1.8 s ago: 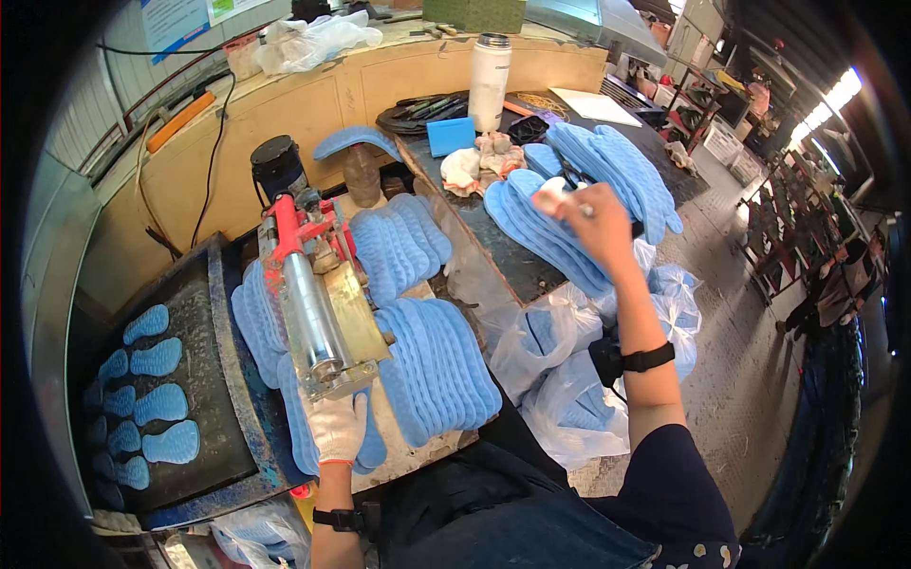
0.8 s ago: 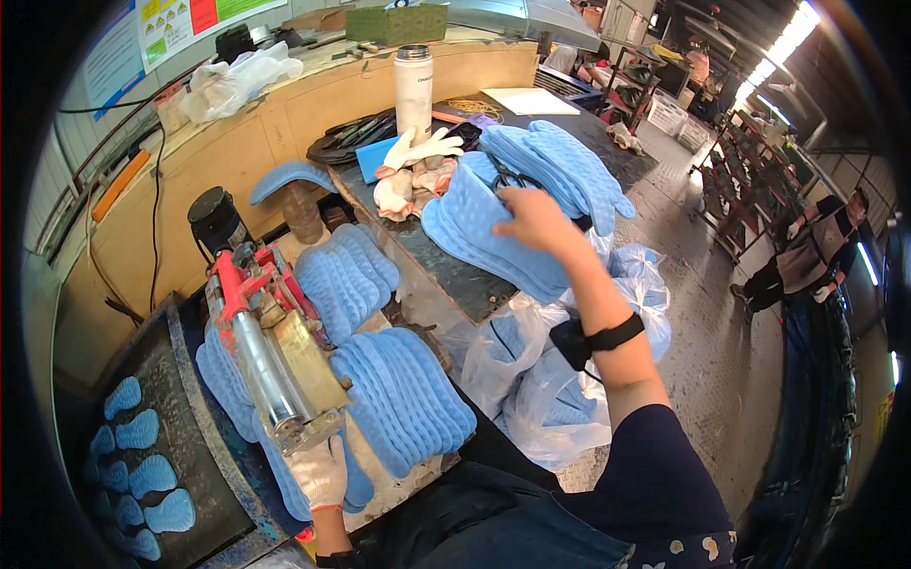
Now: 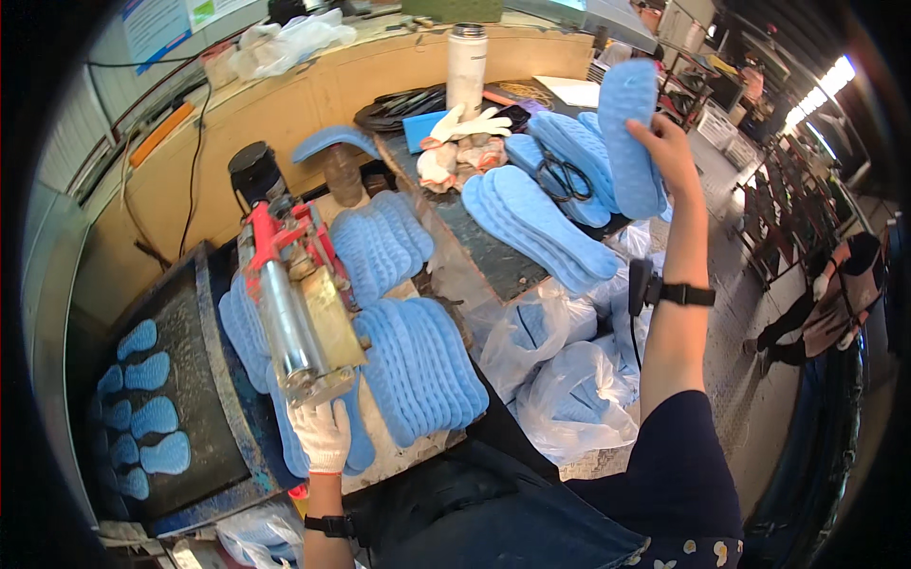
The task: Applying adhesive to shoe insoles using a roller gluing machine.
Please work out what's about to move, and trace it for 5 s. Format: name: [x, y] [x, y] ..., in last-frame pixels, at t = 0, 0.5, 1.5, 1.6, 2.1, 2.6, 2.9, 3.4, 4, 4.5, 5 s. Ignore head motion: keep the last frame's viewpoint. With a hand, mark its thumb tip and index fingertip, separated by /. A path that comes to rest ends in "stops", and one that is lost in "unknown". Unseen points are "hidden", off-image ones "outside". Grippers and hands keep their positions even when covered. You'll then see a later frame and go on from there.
blue foam insole: [629, 137] [295, 426] [436, 354] [429, 355] [436, 347] [337, 305] [309, 334] [282, 369] [311, 472] [224, 473] [188, 413]
left hand: [336, 406]/[328, 386] [342, 482]/[306, 440] [266, 423]/[248, 411] [245, 426]/[241, 417] [251, 432]/[227, 416] [221, 407]/[205, 354] [228, 360]/[223, 316] [265, 386]/[259, 361] [259, 454]/[287, 422] [206, 460]/[227, 426] [216, 433]/[203, 416]
right hand: [625, 126]/[626, 124] [333, 468]/[316, 443] [442, 347]/[442, 324] [439, 349]/[441, 325] [450, 344]/[448, 318] [400, 307]/[359, 295] [422, 319]/[410, 307] [422, 347]/[420, 338] [415, 353]/[409, 345] stops

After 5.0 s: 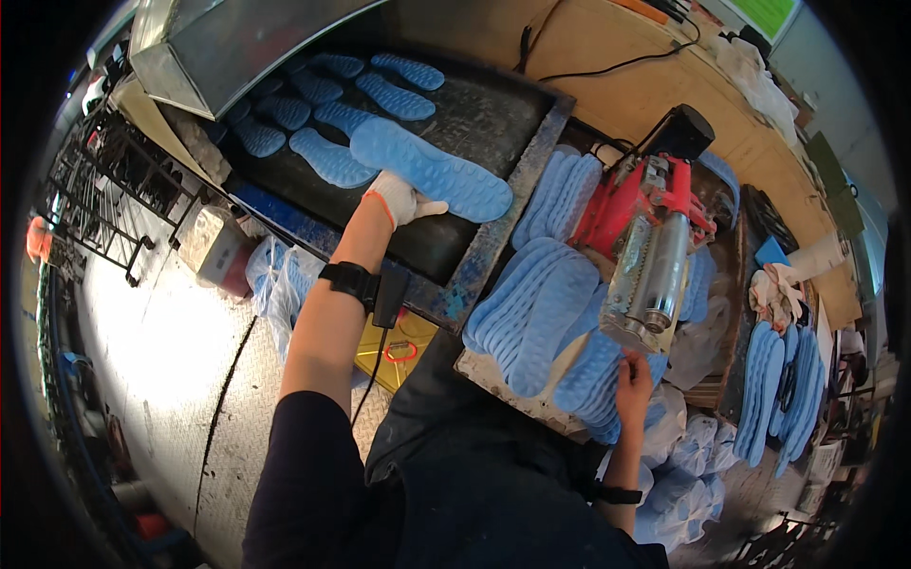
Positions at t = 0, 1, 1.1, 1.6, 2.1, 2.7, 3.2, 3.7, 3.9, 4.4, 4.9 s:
blue foam insole: [430, 169] [445, 204] [440, 206] [422, 217] [443, 210] [427, 198] stops
blue foam insole: [554, 316] [554, 316] [554, 316] [633, 383] [710, 311] [676, 276] [566, 315] [481, 175] [455, 158] [487, 162] [460, 149]
left hand: [437, 211]/[438, 187] [384, 160]/[407, 189] [379, 163]/[404, 192] [397, 202]/[397, 203] [416, 205]/[406, 206] [628, 221]/[630, 192] [536, 268]/[555, 268] [433, 176]/[432, 168] [438, 169]/[435, 157] [407, 133]/[397, 122] [424, 233]/[404, 201]
right hand: [623, 361]/[624, 355] [557, 328]/[577, 318] [554, 330]/[568, 327] [643, 371]/[655, 345] [698, 354]/[708, 317] [679, 323]/[686, 300] [597, 352]/[616, 332] [591, 343]/[600, 338] [593, 342]/[606, 334] [589, 344]/[600, 339] [605, 345]/[614, 340]

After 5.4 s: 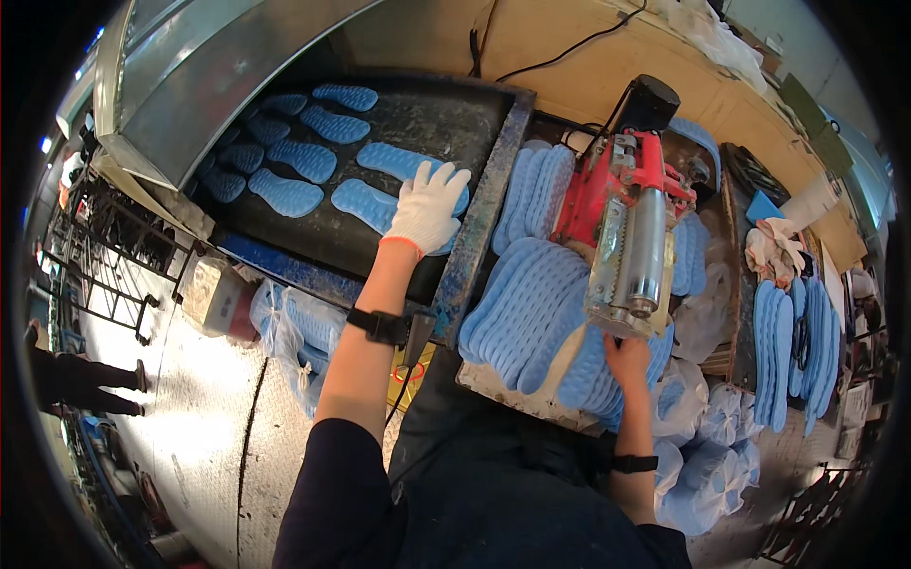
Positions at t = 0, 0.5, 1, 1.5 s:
left hand: [449, 214]/[466, 175] [456, 191]/[464, 176] [441, 186]/[415, 183] [444, 193]/[410, 180]

